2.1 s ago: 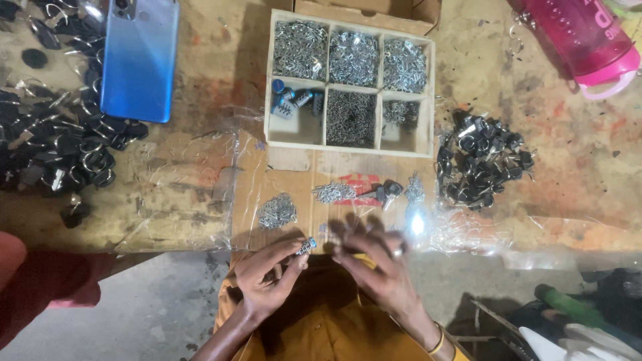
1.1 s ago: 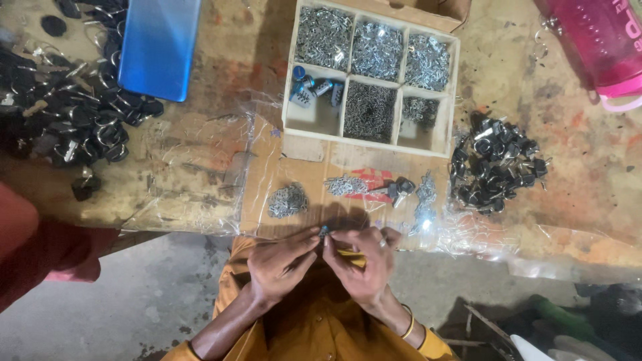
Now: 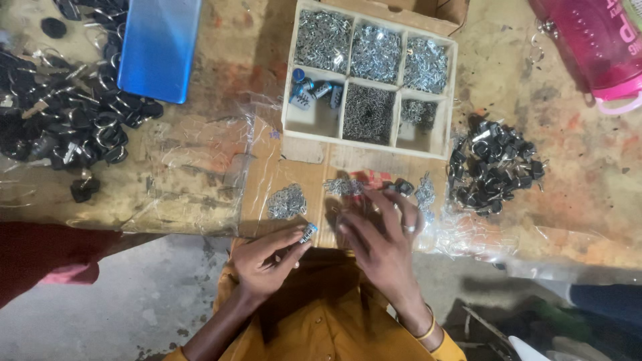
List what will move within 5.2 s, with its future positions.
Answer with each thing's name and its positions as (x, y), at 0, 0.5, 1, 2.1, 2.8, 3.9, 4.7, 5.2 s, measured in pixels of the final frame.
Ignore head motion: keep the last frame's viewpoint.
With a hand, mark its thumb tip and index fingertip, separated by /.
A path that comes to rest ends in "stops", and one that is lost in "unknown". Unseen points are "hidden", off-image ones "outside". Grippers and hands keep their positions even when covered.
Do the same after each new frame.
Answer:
blue-capped metal lock cylinder: (308, 234) (315, 237) (317, 234) (322, 237) stops
left hand: (304, 245)/(297, 231) (309, 246)/(304, 233) (311, 247)/(306, 232) (315, 248)/(312, 233) (316, 248)/(313, 238) (315, 249)/(312, 233) stops
right hand: (342, 231)/(346, 209) (338, 257)/(336, 255) (333, 243)/(341, 236) (333, 242)/(334, 236) (340, 251)/(339, 238) (332, 247)/(341, 238) (390, 258)/(387, 249) (380, 254)/(410, 229)

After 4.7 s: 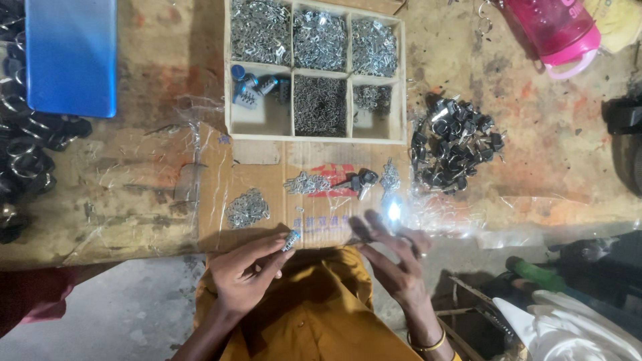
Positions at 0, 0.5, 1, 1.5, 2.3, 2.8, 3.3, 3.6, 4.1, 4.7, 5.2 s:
blue-capped metal lock cylinder: (291, 241) (289, 239) (290, 239) (297, 234) (268, 237) (277, 235) (298, 235) (298, 235) (300, 242) (302, 251) (296, 247)
black-headed keys on a ring: (361, 182) (361, 182) (361, 182) (361, 182) (361, 182) (361, 182) (361, 182) (361, 182) (361, 182) (411, 279) (348, 246)
left hand: (285, 254)/(279, 239) (282, 252)/(276, 237) (284, 252)/(279, 238) (282, 254)/(279, 238) (258, 253)/(249, 242) (267, 253)/(258, 240) (289, 252)/(283, 238) (288, 249)/(284, 238) (300, 268)/(302, 264) (297, 265)/(291, 250) (294, 258)/(292, 250)
right hand: (364, 250)/(358, 242) (351, 248)/(376, 220) (344, 252)/(347, 244) (299, 247)/(308, 224) (284, 257)/(283, 251) (288, 260)/(287, 251) (326, 230)/(323, 226) (303, 251)/(315, 234) (307, 278)/(313, 256) (371, 257)/(379, 253) (328, 255)/(323, 242)

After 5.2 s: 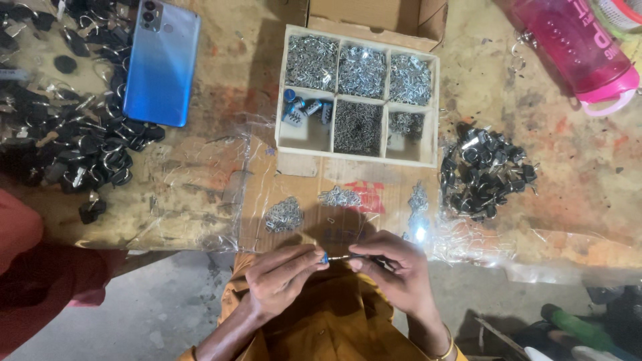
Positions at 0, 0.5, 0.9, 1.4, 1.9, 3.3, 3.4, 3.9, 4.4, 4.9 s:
blue-capped metal lock cylinder: (322, 259) (364, 285) outside stops
black-headed keys on a ring: (374, 261) (398, 273) outside stops
black-headed keys on a ring: hidden hidden hidden hidden (404, 199) (395, 188) stops
left hand: (323, 265)/(322, 256) (332, 286)/(322, 265) (331, 285)/(325, 267) (301, 170)/(301, 161) (308, 122)/(318, 105) (348, 133)/(351, 113) (349, 133)/(351, 113) (346, 134)/(344, 117) (346, 136)/(345, 121) (344, 132)/(344, 116)
right hand: (356, 265)/(352, 252) (383, 273)/(384, 271) (528, 195)/(542, 187) (483, 205)/(488, 195) (395, 203)/(400, 190) (375, 118)/(372, 110) (372, 121)/(366, 114) (365, 126)/(362, 116) (361, 133)/(354, 120) (368, 128)/(370, 120)

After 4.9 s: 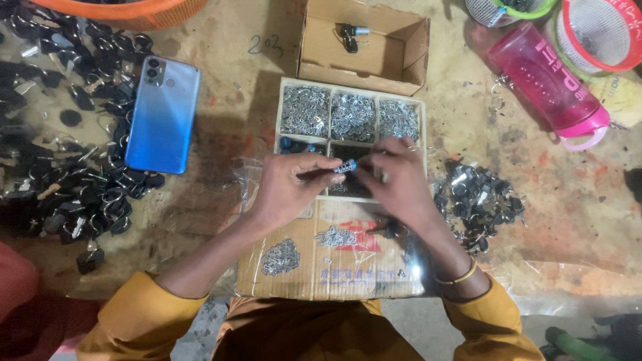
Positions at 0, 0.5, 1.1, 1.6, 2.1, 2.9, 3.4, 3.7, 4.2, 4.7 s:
right hand: (360, 172)/(362, 165) (362, 170)/(365, 160) (355, 175)/(349, 166) (352, 179)/(351, 168) (350, 180)/(348, 169) (355, 176)/(349, 167) (350, 179)/(347, 168) (352, 178)/(353, 170) (361, 171)/(362, 161) (355, 170)/(352, 163)

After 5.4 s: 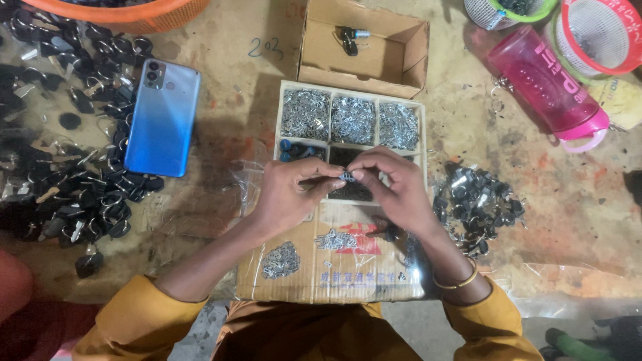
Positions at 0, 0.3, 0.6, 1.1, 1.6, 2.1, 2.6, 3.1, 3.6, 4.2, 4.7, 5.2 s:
blue-capped metal lock cylinder: (347, 176) (349, 175) (349, 175) (345, 176) (348, 171) (346, 174) (316, 274) (315, 298) (316, 297) (290, 293) (292, 291) (301, 296)
left hand: (336, 184)/(339, 172) (337, 183)/(339, 173) (336, 182)/(337, 173) (333, 183)/(336, 172) (335, 181)/(337, 171) (335, 182)/(335, 170) (306, 285)/(301, 276) (309, 309)/(306, 294) (309, 308)/(306, 295) (285, 303)/(281, 290) (287, 301)/(283, 289) (297, 306)/(293, 291)
right hand: (356, 176)/(352, 168) (369, 160)/(373, 158) (363, 167)/(354, 163) (357, 177)/(349, 167) (414, 164)/(407, 139) (355, 349)/(338, 345) (343, 297)/(346, 274) (357, 332)/(345, 319) (334, 302)/(341, 274) (310, 288)/(303, 277) (314, 310)/(322, 277) (310, 315)/(310, 307)

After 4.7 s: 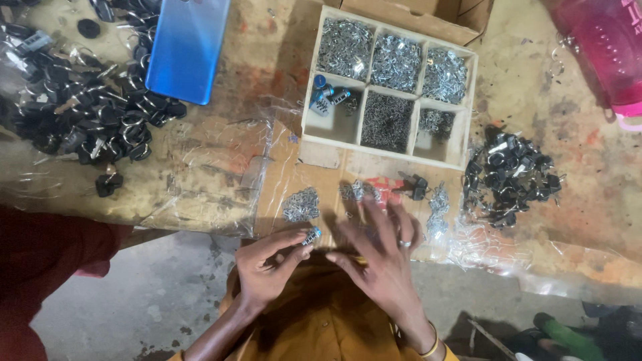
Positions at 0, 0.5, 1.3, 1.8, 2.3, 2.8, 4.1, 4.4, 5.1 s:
blue-capped metal lock cylinder: (311, 237) (319, 243) (332, 239) (341, 248) (341, 247) (341, 246) (338, 243) (320, 238) (324, 239)
left hand: (305, 246)/(303, 233) (313, 253)/(312, 237) (325, 252)/(324, 236) (332, 259)/(331, 247) (331, 258)/(333, 243) (332, 258)/(333, 243) (326, 256)/(326, 245) (313, 251)/(311, 236) (317, 251)/(316, 236)
right hand: (331, 258)/(343, 226) (327, 262)/(329, 254) (355, 251)/(361, 237) (359, 261)/(358, 249) (392, 267)/(408, 241) (383, 267)/(395, 246) (341, 254)/(344, 242) (343, 259)/(348, 242) (334, 247)/(343, 240)

